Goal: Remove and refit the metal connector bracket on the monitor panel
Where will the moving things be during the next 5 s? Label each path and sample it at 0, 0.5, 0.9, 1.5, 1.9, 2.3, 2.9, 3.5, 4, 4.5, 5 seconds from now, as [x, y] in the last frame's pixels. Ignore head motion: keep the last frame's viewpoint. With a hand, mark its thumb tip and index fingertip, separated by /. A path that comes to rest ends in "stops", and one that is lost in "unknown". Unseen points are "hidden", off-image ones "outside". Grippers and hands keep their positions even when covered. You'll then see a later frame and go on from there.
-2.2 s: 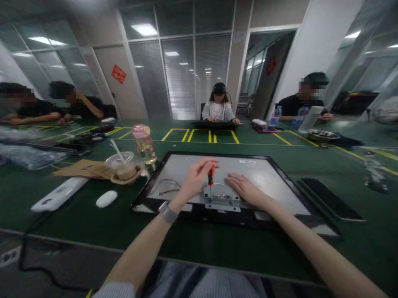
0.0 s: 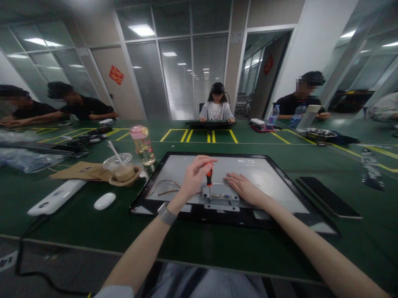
orange and black screwdriver: [209, 178] [210, 179] [209, 179] [211, 181] [211, 179] [213, 180] [212, 174] [220, 181] [226, 184] stops
left hand: [210, 165]/[217, 164] [209, 164]/[216, 165] [212, 167]/[217, 164] [215, 169]/[220, 166] [214, 166]/[218, 165] [216, 169]/[222, 169] [212, 167]/[213, 153] [223, 174]/[213, 166] [229, 182]/[225, 169] [228, 178]/[227, 173] [224, 174]/[228, 169]

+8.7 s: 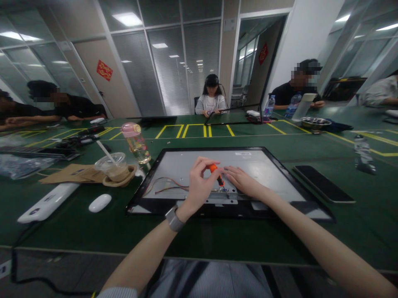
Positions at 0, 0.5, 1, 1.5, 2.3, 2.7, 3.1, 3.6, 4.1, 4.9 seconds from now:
left hand: [221, 168]/[219, 165] [217, 165]/[222, 160] [219, 167]/[224, 159] [219, 168]/[227, 163] stops

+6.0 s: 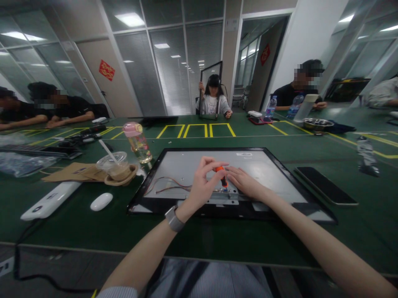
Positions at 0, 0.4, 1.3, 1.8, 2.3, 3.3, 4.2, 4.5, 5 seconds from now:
left hand: [223, 169]/[227, 165] [220, 168]/[228, 166] [218, 165]/[227, 162] [216, 165]/[225, 159] [220, 168]/[230, 163] [217, 167]/[227, 163] [219, 171]/[230, 165] [226, 174]/[229, 169] [227, 174]/[229, 168]

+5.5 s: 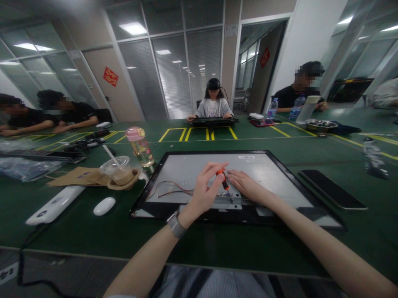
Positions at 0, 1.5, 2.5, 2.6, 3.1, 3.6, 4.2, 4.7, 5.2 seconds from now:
left hand: [222, 174]/[229, 165] [221, 172]/[222, 168] [221, 171]/[224, 167] [216, 169]/[223, 164] [218, 171]/[225, 165] [214, 168]/[222, 166] [218, 171]/[226, 165] stops

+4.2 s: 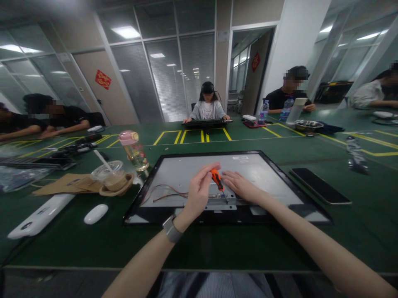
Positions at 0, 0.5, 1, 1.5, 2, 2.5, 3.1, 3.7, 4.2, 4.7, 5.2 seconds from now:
left hand: [212, 173]/[220, 167] [214, 175]/[223, 169] [214, 175]/[220, 167] [217, 176]/[223, 170] [219, 177]/[223, 172] [213, 172]/[219, 168] [212, 173]/[221, 169] [219, 177]/[222, 172] [216, 174]/[220, 169] stops

